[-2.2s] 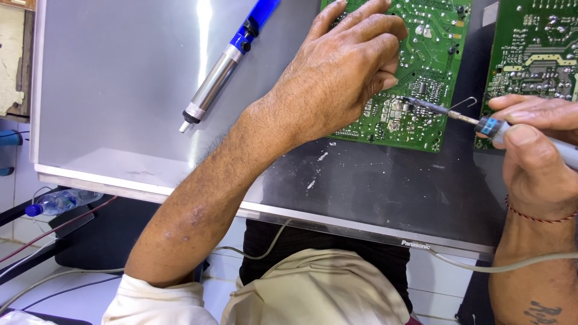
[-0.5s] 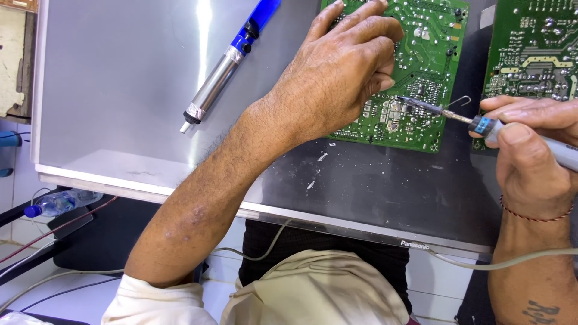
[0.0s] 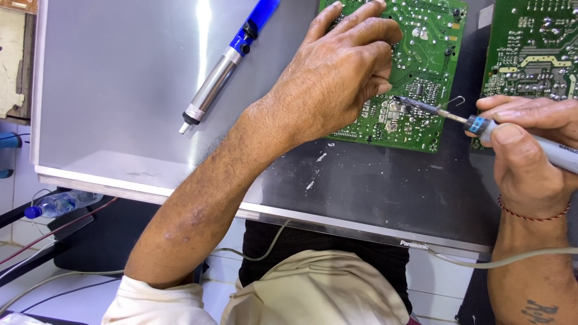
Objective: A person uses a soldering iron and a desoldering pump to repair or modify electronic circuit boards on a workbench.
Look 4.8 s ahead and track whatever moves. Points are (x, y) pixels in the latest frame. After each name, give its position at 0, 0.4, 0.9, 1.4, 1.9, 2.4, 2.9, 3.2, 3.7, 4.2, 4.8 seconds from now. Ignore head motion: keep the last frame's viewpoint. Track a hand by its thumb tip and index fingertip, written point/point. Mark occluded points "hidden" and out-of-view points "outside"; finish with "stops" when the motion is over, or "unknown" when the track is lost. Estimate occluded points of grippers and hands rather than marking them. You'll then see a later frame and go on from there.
grey soldering iron: (484, 129) (486, 130) (484, 129) (484, 129) (484, 132) (479, 135) (480, 135) (491, 127) (480, 131) (475, 133) (469, 140)
left hand: (383, 81)/(385, 74) (381, 80)/(385, 76) (383, 76)/(380, 75) (380, 76)/(382, 76) (382, 81)/(382, 74) (382, 81)/(383, 73) (380, 74)/(381, 76) (382, 74)/(379, 80) (377, 91)/(370, 95) stops
right hand: (504, 131)/(511, 117) (506, 131)/(514, 121) (504, 130)/(514, 121) (504, 128)/(513, 120) (500, 136)/(511, 122) (489, 139)/(504, 128) (492, 137)/(505, 128) (509, 132)/(518, 121) (496, 135)/(510, 125) (485, 137)/(501, 127) (477, 144)/(491, 137)

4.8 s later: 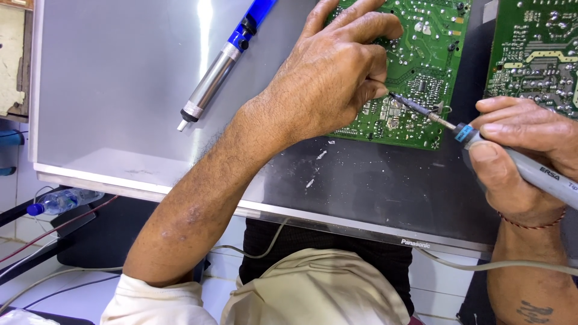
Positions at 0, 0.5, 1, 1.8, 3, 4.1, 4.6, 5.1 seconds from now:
left hand: (378, 85)/(370, 92) (380, 83)/(374, 89) (385, 77)/(372, 79) (380, 43)/(353, 44) (366, 82)/(365, 84) (361, 84)/(364, 83) (358, 81)/(361, 82) (356, 84)/(363, 93)

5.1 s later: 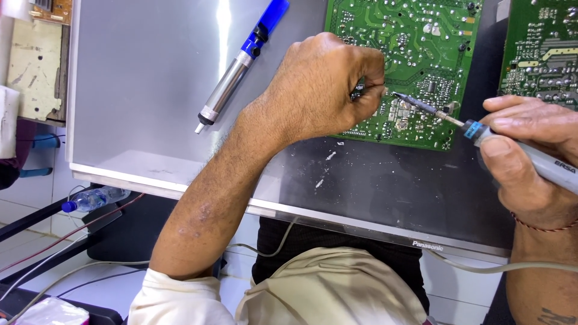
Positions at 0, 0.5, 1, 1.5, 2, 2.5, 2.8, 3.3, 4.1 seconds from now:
grey soldering iron: (480, 134) (482, 134) (477, 136) (480, 136) (479, 135) (492, 133) (492, 136) (485, 135) (491, 134)
left hand: (363, 86)/(371, 95) (375, 88)/(375, 88) (377, 88)/(376, 86) (377, 87)/(376, 87) (377, 78)/(372, 78) (367, 79)/(361, 85) (369, 79)/(362, 83) (387, 82)/(376, 86) (385, 89)/(374, 90)
right hand: (490, 142)/(506, 128) (491, 139)/(507, 128) (486, 142)/(503, 129) (490, 141)/(507, 130) (489, 140)/(503, 130) (507, 140)/(518, 129) (508, 139)/(523, 130) (497, 139)/(512, 128) (502, 137)/(516, 127)

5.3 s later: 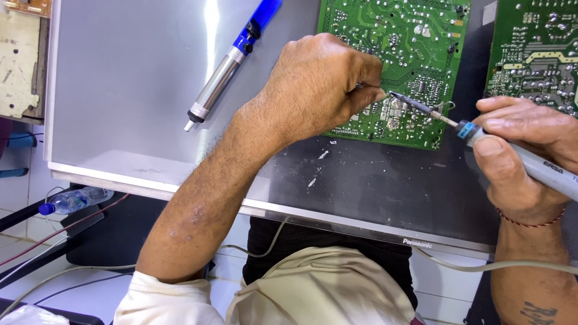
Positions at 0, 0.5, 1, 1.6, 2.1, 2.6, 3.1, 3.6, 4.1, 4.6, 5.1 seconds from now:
grey soldering iron: (473, 135) (473, 135) (472, 136) (471, 136) (478, 136) (470, 136) (473, 135) (472, 137) (500, 129) (542, 112) (556, 122)
thin piece of solder wire: (385, 90) (385, 91) hidden hidden hidden hidden hidden hidden hidden (392, 29) (385, 11)
left hand: (377, 90)/(365, 91) (378, 89)/(364, 91) (382, 88)/(368, 86) (381, 79)/(367, 77) (382, 73)/(369, 73) (383, 68)/(367, 70) (384, 67)/(370, 67) (383, 67)/(370, 66) (382, 68)/(371, 69) (376, 35)/(370, 45) (372, 20)/(367, 34)
right hand: (484, 140)/(500, 130) (482, 140)/(499, 130) (482, 141)/(498, 132) (482, 141)/(496, 133) (489, 140)/(503, 132) (480, 142)/(497, 133) (483, 139)/(497, 131) (482, 140)/(496, 132) (516, 132)/(530, 125) (565, 117)/(562, 105) (561, 132)/(562, 131)

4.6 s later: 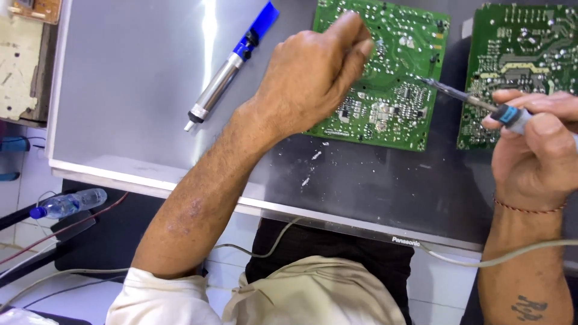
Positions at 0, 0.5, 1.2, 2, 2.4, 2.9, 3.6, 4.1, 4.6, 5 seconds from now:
grey soldering iron: (517, 119) (530, 129) (509, 227) (497, 224) (503, 224) (501, 219) (495, 217) (497, 218) (505, 219) (498, 209)
thin piece of solder wire: (378, 42) (371, 26) (371, 20) (370, 22) (404, 17) (372, 17) (362, 36) (371, 34) (396, 83) (405, 111)
left hand: (365, 47)/(360, 55) (361, 33)/(356, 45) (356, 30)/(352, 39) (356, 31)/(351, 43) (387, 22)/(373, 35) (357, 22)/(350, 30) (351, 38)/(346, 36) (362, 35)/(357, 32) (377, 78)/(385, 74) (395, 115)/(386, 110)
right hand: (536, 123)/(533, 113) (535, 138)/(536, 137) (522, 229)/(526, 227) (512, 228)/(510, 224) (515, 232)/(512, 224) (515, 227)/(510, 220) (509, 227)/(508, 219) (509, 223)/(507, 217) (520, 223)/(518, 218) (514, 216)/(522, 215)

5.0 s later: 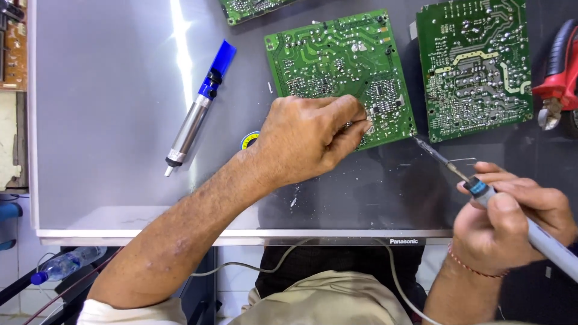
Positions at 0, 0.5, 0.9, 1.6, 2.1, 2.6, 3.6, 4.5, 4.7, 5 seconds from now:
grey soldering iron: (482, 192) (466, 180) (456, 182) (448, 180) (445, 180) (443, 180) (447, 177) (445, 176) (480, 183) (455, 180)
left hand: (363, 124)/(355, 119) (378, 118)/(366, 120) (376, 120)/(363, 122) (373, 120)/(363, 121) (373, 120)/(366, 118) (373, 119)/(362, 119) (373, 126)/(366, 121) stops
right hand: (498, 197)/(505, 195) (482, 184)/(489, 182) (466, 183)/(477, 184) (456, 181)/(469, 183) (453, 180)/(464, 182) (446, 182)/(460, 182) (451, 176)/(465, 179) (449, 176)/(463, 177) (486, 182)/(498, 185) (467, 185)/(479, 184)

